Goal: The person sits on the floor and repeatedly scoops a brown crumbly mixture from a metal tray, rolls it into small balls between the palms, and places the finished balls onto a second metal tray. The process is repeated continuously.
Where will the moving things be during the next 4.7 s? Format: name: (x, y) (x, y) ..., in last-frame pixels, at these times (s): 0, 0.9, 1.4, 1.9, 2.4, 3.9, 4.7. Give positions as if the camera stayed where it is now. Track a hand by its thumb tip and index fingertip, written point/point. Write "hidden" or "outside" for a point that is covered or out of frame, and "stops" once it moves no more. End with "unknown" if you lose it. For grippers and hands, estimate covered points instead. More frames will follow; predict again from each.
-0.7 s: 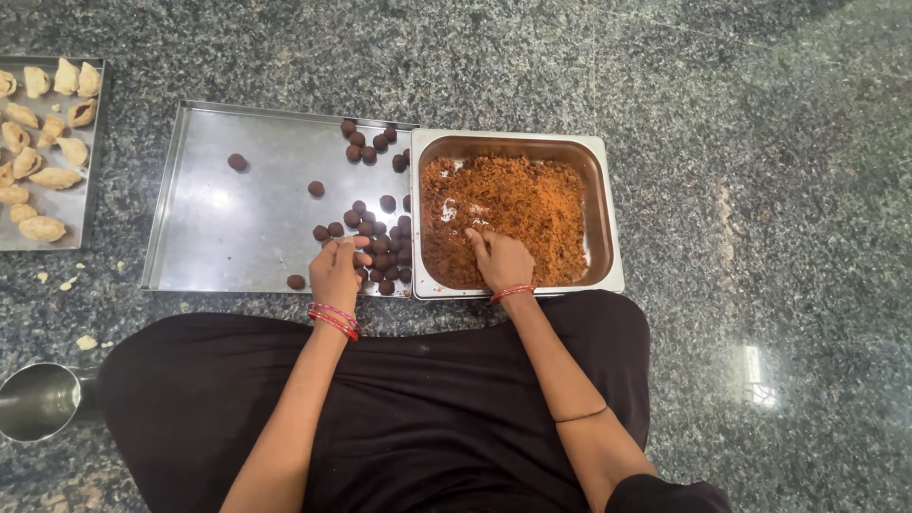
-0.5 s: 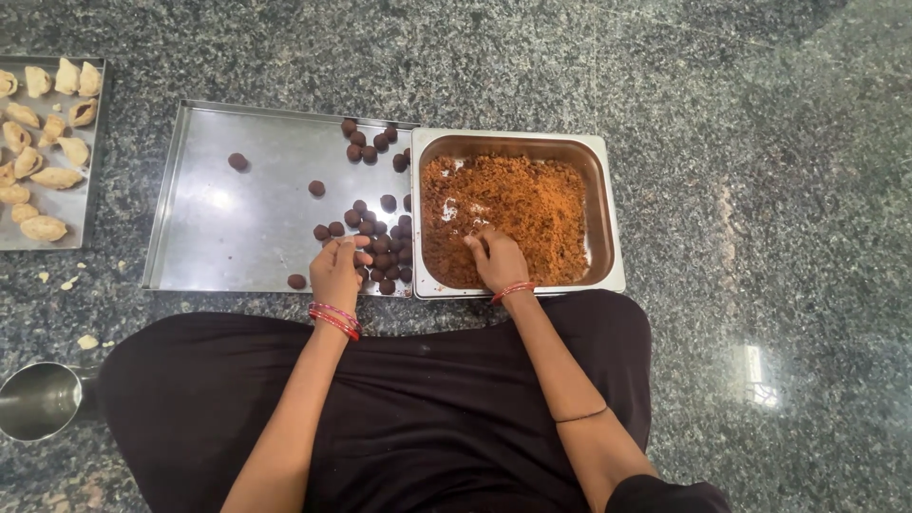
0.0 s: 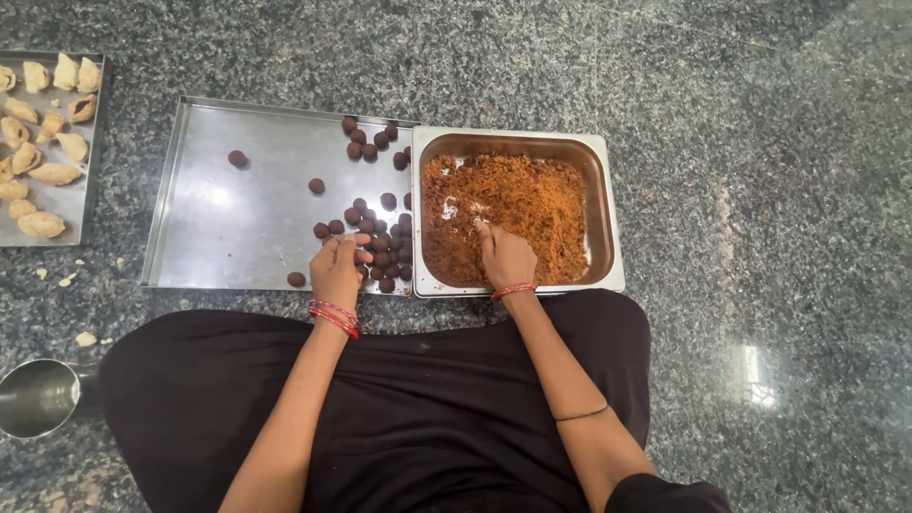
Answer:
right hand: (478, 225)/(488, 243) (473, 229)/(492, 244) (485, 221)/(492, 246) (473, 231)/(491, 249) (467, 240)/(482, 246) (485, 222)/(496, 251) (479, 226)/(493, 250)

